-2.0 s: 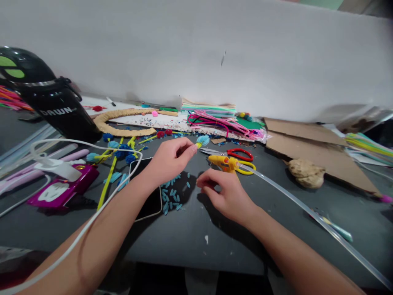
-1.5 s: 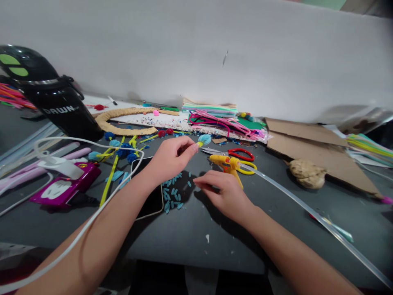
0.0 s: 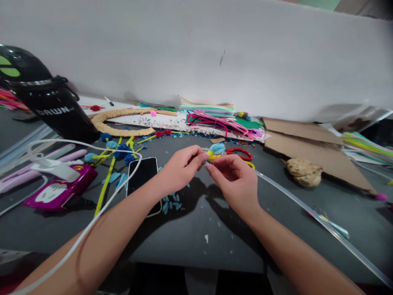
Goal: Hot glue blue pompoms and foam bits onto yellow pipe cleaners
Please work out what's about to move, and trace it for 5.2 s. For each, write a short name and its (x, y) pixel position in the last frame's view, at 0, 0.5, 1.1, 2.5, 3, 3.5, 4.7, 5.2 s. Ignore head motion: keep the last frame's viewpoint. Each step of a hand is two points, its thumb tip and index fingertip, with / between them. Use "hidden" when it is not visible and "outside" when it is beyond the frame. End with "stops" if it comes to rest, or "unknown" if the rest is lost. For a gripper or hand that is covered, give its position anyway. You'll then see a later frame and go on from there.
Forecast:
yellow pipe cleaner with light blue flower head: (216, 150) (216, 150) (205, 155) (204, 164) (205, 166) (205, 167) (197, 149) (196, 147)
left hand: (210, 155)/(204, 165) (209, 155)/(205, 163) (202, 160)/(194, 167) (200, 168)/(191, 173) (200, 171)/(193, 175) (201, 171)/(193, 176) (193, 152)/(185, 162) (192, 150)/(184, 160)
right hand: (209, 168)/(214, 165) (208, 164)/(207, 168) (218, 165)/(215, 166) (213, 172)/(213, 168) (209, 172)/(209, 164) (209, 173)/(210, 169) (221, 202)/(245, 211) (222, 169)/(236, 177)

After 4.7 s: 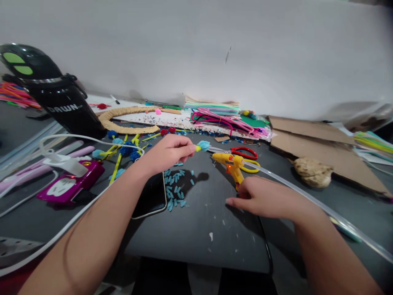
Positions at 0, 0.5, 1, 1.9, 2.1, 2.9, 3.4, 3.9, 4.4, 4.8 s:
yellow pipe cleaner with light blue flower head: (202, 146) (201, 144) (197, 134) (200, 137) stops
yellow hot glue gun with long glue stick: (230, 161) (230, 160) (237, 142) (240, 154) (236, 157) (235, 157) (235, 157) (236, 157) (237, 157) (240, 155)
left hand: (197, 149)/(190, 159) (196, 147)/(189, 157) (194, 139)/(190, 149) (196, 145)/(194, 150) (197, 146)/(194, 151) stops
right hand: (226, 200)/(250, 210) (227, 167)/(240, 176) (227, 154)/(225, 154) (224, 160)/(226, 166) (222, 164)/(223, 168) (221, 166)/(220, 170) (222, 166)/(223, 172) (223, 166)/(224, 171) (223, 166)/(225, 172) (225, 163)/(227, 170)

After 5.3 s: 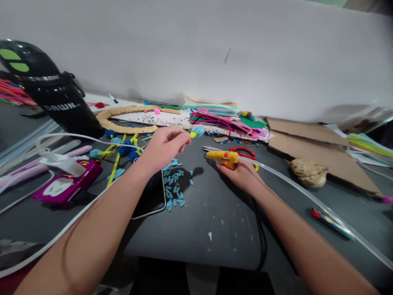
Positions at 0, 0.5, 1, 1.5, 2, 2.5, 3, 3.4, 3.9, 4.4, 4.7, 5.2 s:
yellow pipe cleaner with light blue flower head: (196, 132) (195, 131) (195, 130) (192, 128) (199, 132) (203, 137) (212, 140) (217, 143) (220, 148) (220, 149) stops
left hand: (191, 137)/(189, 146) (188, 136)/(187, 144) (188, 136)/(187, 144) (186, 132)/(186, 142) (194, 137)/(193, 146) (199, 140)/(196, 150) (208, 146)/(204, 155) (214, 150)/(207, 160) (218, 152)/(207, 164) stops
right hand: (220, 165)/(221, 164) (222, 174)/(235, 175) (212, 200)/(220, 208) (174, 157)/(176, 159) (203, 174)/(194, 170) (208, 178)/(203, 178) (215, 165)/(207, 161) (219, 162)/(213, 161) (218, 166)/(211, 163) stops

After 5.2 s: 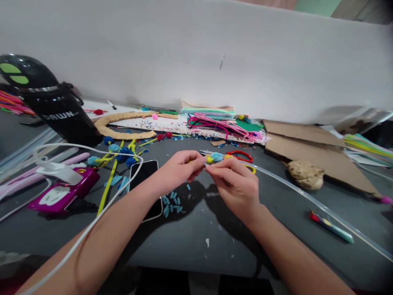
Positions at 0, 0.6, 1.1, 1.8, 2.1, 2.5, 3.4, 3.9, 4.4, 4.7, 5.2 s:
yellow pipe cleaner with light blue flower head: (215, 157) (215, 150) (213, 151) (213, 154) (213, 155) (210, 158) (204, 165) (204, 167) (204, 168) (204, 168) (199, 150)
small light blue foam bit: (206, 166) (207, 163) (213, 158) (210, 161) (212, 161) (209, 165) hidden hidden hidden hidden hidden
left hand: (210, 158)/(200, 171) (208, 153)/(203, 165) (208, 155)/(201, 165) (207, 158)/(202, 165) (207, 159)/(202, 166) (204, 162)/(199, 169) (199, 165)/(192, 173) (199, 168)/(193, 175) (199, 170)/(192, 176) (200, 167)/(193, 175) (194, 151)/(189, 160)
right hand: (213, 173)/(205, 172) (209, 167)/(208, 166) (216, 165)/(216, 164) (214, 165)/(213, 168) (214, 164)/(215, 169) (211, 168)/(214, 173) (209, 172)/(211, 160) (207, 173)/(207, 166) (206, 174)/(207, 170) (207, 171)/(207, 167) (189, 190)/(188, 187)

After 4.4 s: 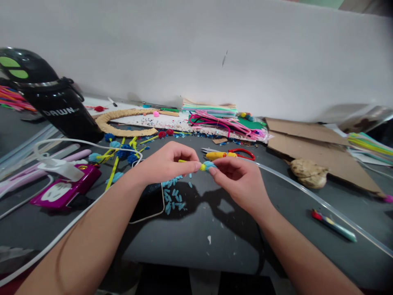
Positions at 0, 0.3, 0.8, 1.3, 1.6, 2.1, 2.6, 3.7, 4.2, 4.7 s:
yellow pipe cleaner with light blue flower head: (207, 166) (207, 165) (201, 147) (209, 146) (216, 149) (216, 147) (220, 149) (213, 152) (213, 152) (212, 155)
small light blue foam bit: (190, 184) (190, 184) (189, 183) (199, 172) (207, 163) (209, 160) (211, 158) (214, 157) (215, 156) hidden
left hand: (202, 167)/(195, 174) (202, 164)/(195, 172) (197, 148)/(192, 157) (204, 150)/(197, 159) (210, 154)/(207, 162) (210, 152)/(205, 159) (214, 152)/(208, 160) (207, 156)/(204, 161) (207, 158)/(205, 162) (205, 158)/(201, 163)
right hand: (209, 171)/(210, 167) (210, 169)/(210, 164) (191, 188)/(190, 185) (203, 170)/(200, 170) (209, 164)/(218, 163) (211, 164)/(215, 161) (212, 161)/(211, 163) (217, 159)/(217, 161) (217, 157)/(218, 162) (217, 160)/(221, 159)

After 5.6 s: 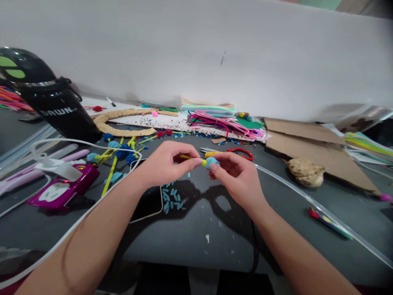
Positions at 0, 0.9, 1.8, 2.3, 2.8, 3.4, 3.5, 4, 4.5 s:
yellow pipe cleaner with light blue flower head: (209, 162) (208, 161) (194, 142) (192, 141) (175, 156) (197, 139) (197, 142) stops
yellow hot glue gun with long glue stick: (218, 156) (218, 156) (218, 156) (224, 160) (222, 155) (233, 153) (234, 153) (232, 154) (231, 155)
left hand: (202, 163)/(199, 167) (202, 160)/(197, 167) (187, 141)/(179, 154) (187, 140)/(185, 144) (182, 154)/(176, 157) (190, 138)/(185, 152) (191, 141)/(186, 152) (194, 144)/(190, 152) (194, 145)/(190, 152)
right hand: (210, 165)/(210, 159) (209, 165)/(208, 156) (208, 184)/(224, 198) (223, 172)/(237, 179) (216, 164)/(217, 166) (221, 160)/(222, 164) (220, 160)/(222, 165) (219, 162)/(219, 163) (219, 163)/(217, 163)

